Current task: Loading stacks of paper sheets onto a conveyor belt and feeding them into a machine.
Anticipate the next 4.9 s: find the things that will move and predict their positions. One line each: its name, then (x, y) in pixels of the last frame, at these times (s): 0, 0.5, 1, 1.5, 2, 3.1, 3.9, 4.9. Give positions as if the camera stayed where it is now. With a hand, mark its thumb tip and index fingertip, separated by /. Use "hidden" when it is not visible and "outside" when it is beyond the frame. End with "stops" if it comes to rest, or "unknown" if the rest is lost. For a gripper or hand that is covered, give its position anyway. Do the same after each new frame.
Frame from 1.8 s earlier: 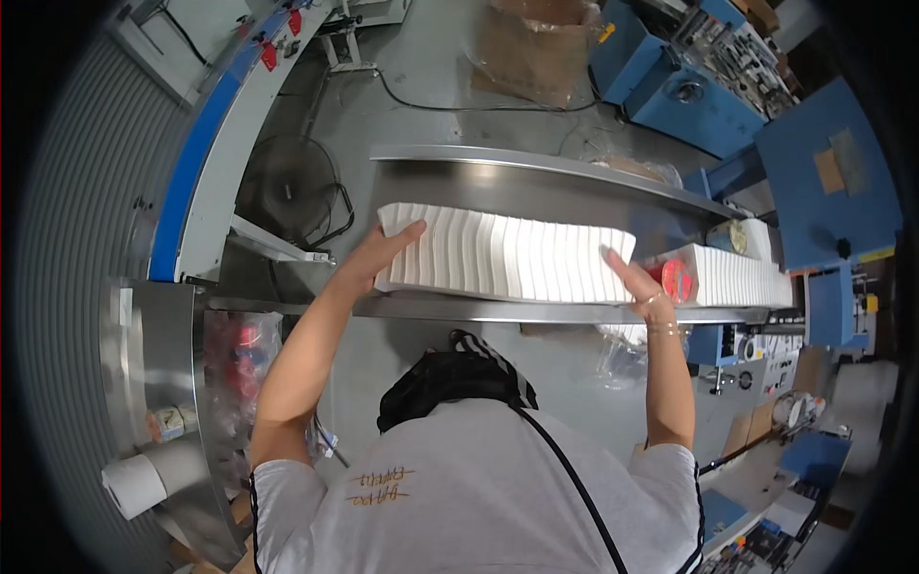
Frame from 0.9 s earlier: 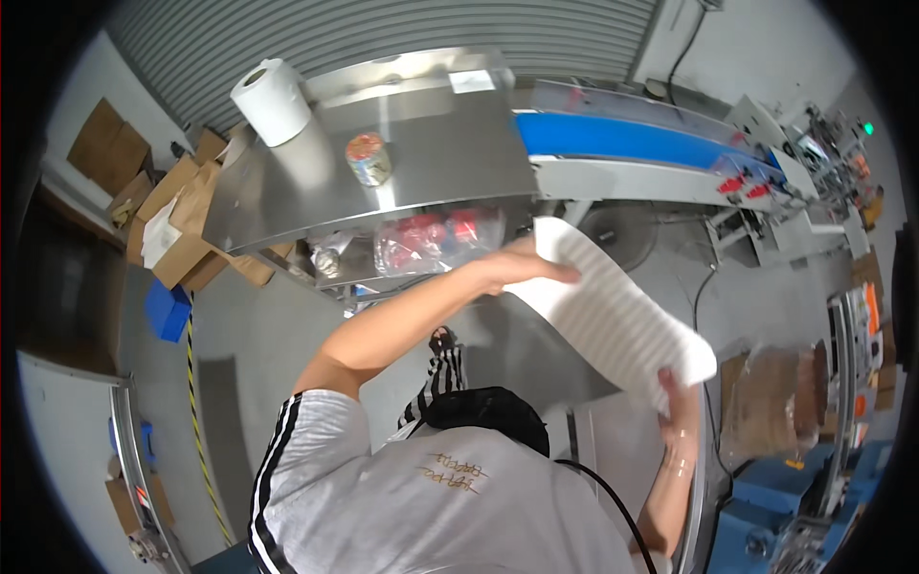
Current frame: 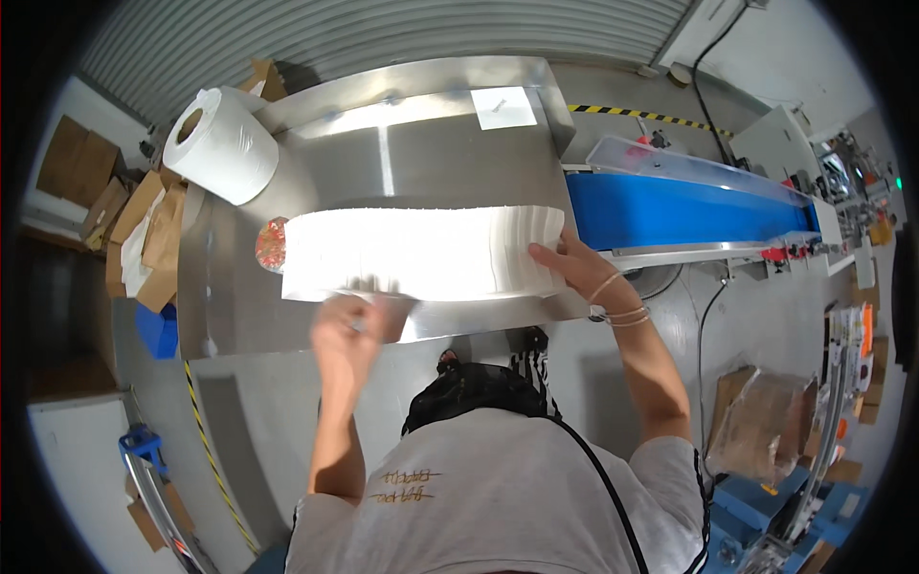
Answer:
long stack of white paper napkins: (424, 254) (440, 248) (444, 241) (437, 242) (439, 238) (413, 245) (401, 245) (390, 244)
white napkin bundle: hidden hidden (726, 167) (658, 195) (815, 188) (815, 188) (815, 188) hidden
white napkin bundle: hidden hidden hidden hidden (717, 177) (816, 183) stops
white napkin bundle: hidden hidden hidden hidden hidden (636, 204) (785, 202) (785, 202)
white napkin bundle: hidden hidden hidden hidden hidden hidden (632, 199) (735, 193)
left hand: (377, 307)/(364, 303) (503, 302)/(484, 291) (538, 262)/(538, 237) (528, 262)/(520, 236) (532, 262)/(535, 238) (497, 259)/(495, 234) (484, 258)/(485, 235) (481, 262)/(482, 238)
right hand: (530, 249)/(532, 223) (565, 249)/(548, 216) (556, 236)/(547, 210) (599, 200)/(600, 208) (555, 253)/(540, 218) (630, 199)/(646, 186) (629, 187)/(652, 182) (507, 247)/(493, 217)

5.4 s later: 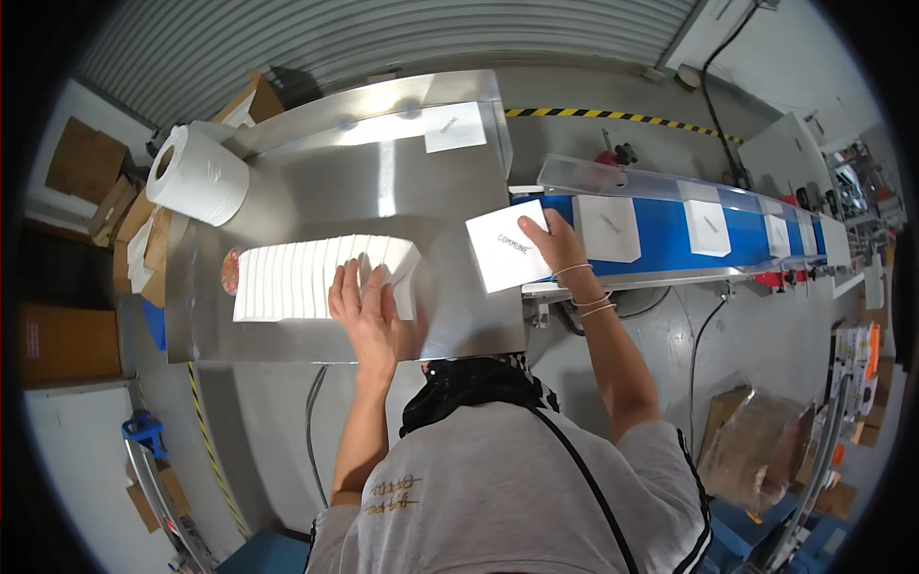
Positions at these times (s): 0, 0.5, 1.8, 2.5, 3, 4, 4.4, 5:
long stack of white paper napkins: (324, 278) (313, 279) (308, 279) (298, 283) (290, 281) (288, 277) (288, 280) (278, 284)
white napkin bundle: (510, 247) (747, 236) (747, 236) (747, 236) (747, 236) hidden hidden hidden
white napkin bundle: hidden (414, 258) (685, 231) (685, 231) (685, 231) (685, 231) hidden hidden
white napkin bundle: hidden hidden (514, 243) (738, 243) stops
white napkin bundle: hidden hidden hidden (449, 257) (691, 237) stops
white napkin bundle: hidden hidden hidden hidden (318, 282) (532, 245) stops
white napkin bundle: hidden hidden hidden hidden hidden (324, 283) (550, 225) (755, 232)
left hand: (383, 290)/(381, 269) (391, 295)/(392, 275) (361, 289)/(353, 269) (354, 287)/(343, 264) (357, 293)/(355, 273) (345, 289)/(332, 268) (327, 289)/(322, 273) (324, 296)/(310, 268)
right hand: (521, 219)/(531, 226) (493, 248)/(491, 213) (546, 226)/(557, 216) (496, 228)/(498, 226) (416, 270)/(407, 238) (384, 271)/(381, 246) (562, 216)/(581, 205) (404, 253)/(405, 239)

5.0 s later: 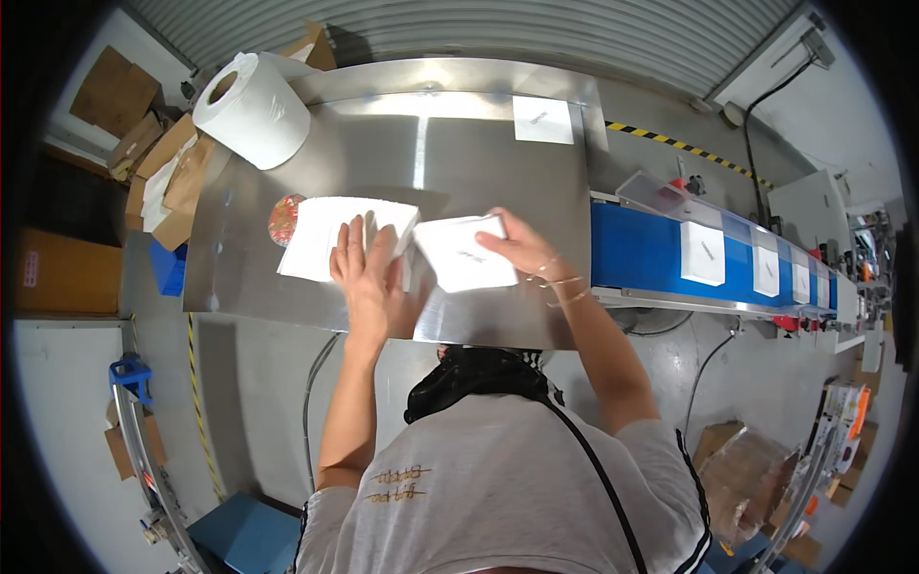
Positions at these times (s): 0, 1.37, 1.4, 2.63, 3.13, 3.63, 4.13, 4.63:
long stack of white paper napkins: (346, 240) (348, 235) (344, 236) (337, 231) (335, 232) (331, 229) stops
white napkin bundle: (465, 253) (743, 267) (743, 267) (743, 267) (743, 267) hidden hidden hidden
white napkin bundle: hidden (628, 229) (765, 270) (765, 270) (765, 270) (765, 270) (765, 270) hidden
white napkin bundle: hidden hidden hidden (380, 227) (623, 235) (705, 257) stops
white napkin bundle: hidden hidden hidden hidden hidden (378, 236) (642, 235) (828, 300)
left hand: (396, 261)/(389, 229) (374, 255)/(376, 237) (375, 256)/(378, 239) (378, 256)/(375, 231) (350, 251)/(352, 230) (367, 249)/(354, 220) (335, 246)/(338, 226) (367, 252)/(337, 213)
right hand: (484, 234)/(483, 220) (621, 225)/(644, 211) (600, 222)/(620, 203) (410, 243)/(405, 210) (636, 230)/(664, 225) (405, 232)/(404, 205) (651, 223)/(674, 213) (392, 242)/(383, 212)

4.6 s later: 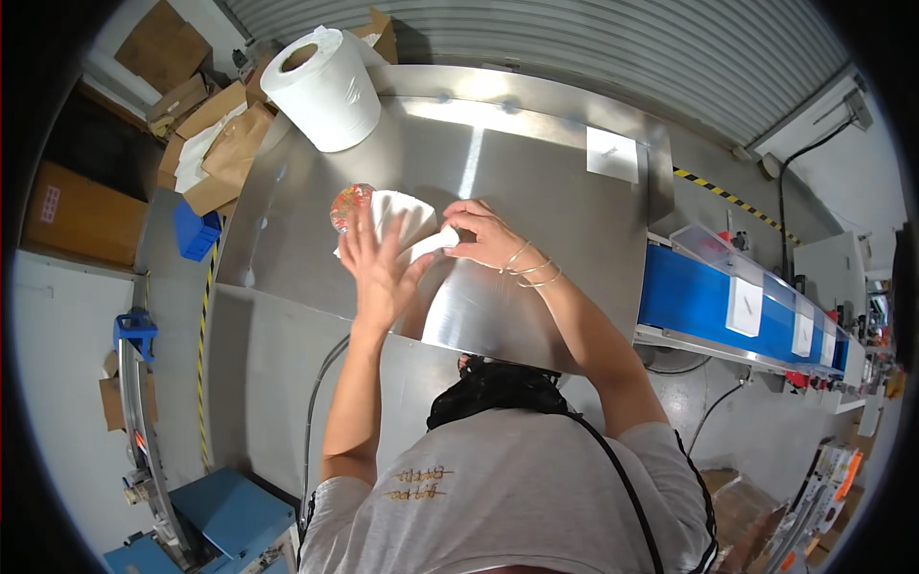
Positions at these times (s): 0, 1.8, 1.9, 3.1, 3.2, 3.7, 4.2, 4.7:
long stack of white paper napkins: (391, 224) (577, 289) (578, 288) (546, 266) (553, 262) hidden hidden hidden
white napkin bundle: (432, 245) (803, 335) (803, 335) hidden hidden hidden hidden hidden
white napkin bundle: hidden (701, 298) (706, 300) (818, 342) (818, 342) (818, 342) hidden hidden
white napkin bundle: hidden hidden hidden (660, 294) (692, 293) (784, 322) stops
white napkin bundle: hidden hidden hidden hidden hidden (650, 318) (700, 286) (764, 313)
left hand: (426, 257)/(403, 213) (559, 312)/(564, 282) (560, 311)/(567, 283) (530, 291)/(541, 272) (534, 289)/(548, 269) (658, 316)/(670, 290) (650, 298)/(652, 271) (624, 316)/(630, 301)
right hand: (450, 251)/(444, 219) (699, 283)/(704, 281) (706, 287)/(718, 283) (664, 273)/(661, 271) (695, 276)/(696, 277) (716, 294)/(690, 279) (733, 288)/(732, 285) (700, 387)/(695, 389)

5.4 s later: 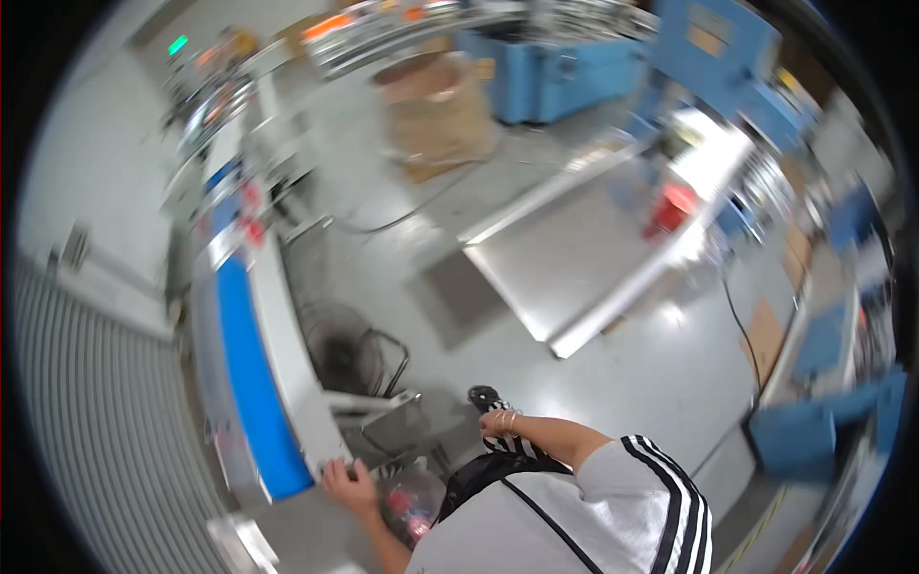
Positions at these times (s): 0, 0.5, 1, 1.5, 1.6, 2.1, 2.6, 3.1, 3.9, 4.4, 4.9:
red can: (671, 210) (671, 210) (671, 210) (668, 218) (665, 215) (639, 180) stops
long stack of white paper napkins: (708, 169) (708, 169) (708, 169) (708, 177) (706, 175) (710, 175) (705, 181) (716, 171) (714, 172) (697, 184) (694, 188)
left hand: (358, 463)/(342, 458) (491, 369)/(489, 359) (675, 272)/(669, 250) (672, 238)/(665, 201) (670, 233)/(660, 198) (689, 235)/(665, 210) (685, 233)/(655, 213) (683, 221)/(650, 214) (684, 221)/(650, 213) (659, 215)/(638, 222) (683, 197)/(653, 204)
right hand: (484, 435)/(487, 430) (599, 425)/(598, 424) (701, 288)/(701, 284) (684, 217)/(683, 206) (686, 217)/(684, 207) (719, 230)/(714, 216) (738, 180)/(739, 174) (739, 182)/(740, 168) (740, 177)/(740, 167) (731, 174)/(726, 174) (727, 170)/(718, 174)

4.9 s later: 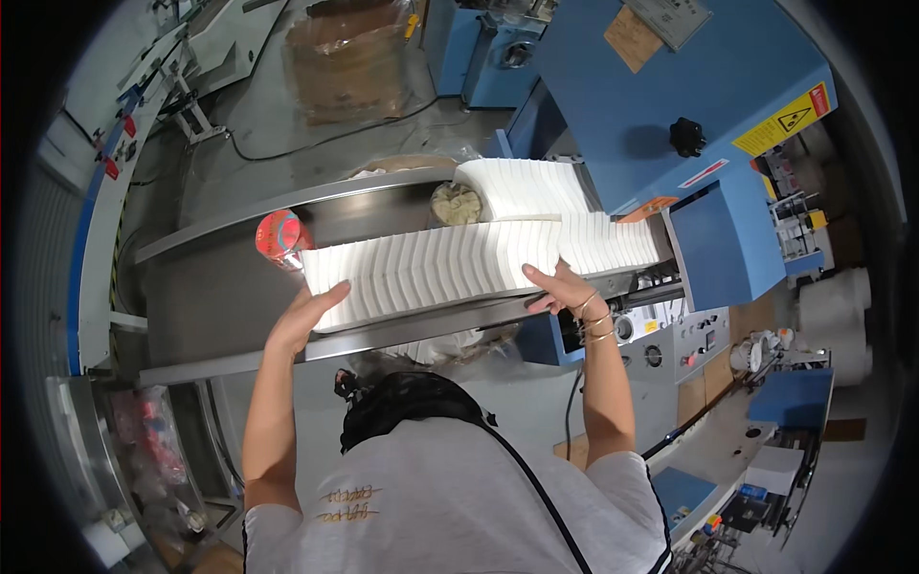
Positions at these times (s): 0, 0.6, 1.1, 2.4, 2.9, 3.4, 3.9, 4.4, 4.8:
red can: (284, 240) (284, 240) (284, 240) (503, 253) (504, 252) (500, 264) stops
long stack of white paper napkins: (424, 270) (301, 284) (292, 277) (345, 272) (341, 275) (311, 270) (259, 289) (261, 290) (205, 297)
left hand: (344, 285)/(335, 269) (226, 321)/(226, 305) (244, 313)/(236, 292) (233, 310)/(226, 289) (225, 318)/(224, 297) (229, 320)/(233, 299) (190, 314)/(199, 305) (220, 300)/(228, 290) (175, 327)/(184, 301)
right hand: (526, 268)/(540, 260) (378, 298)/(401, 258) (384, 245)/(420, 207) (498, 253)/(533, 237) (474, 241)/(489, 238) (409, 260)/(428, 256) (382, 269)/(396, 273) (348, 287)/(361, 265) (303, 264)/(324, 237)

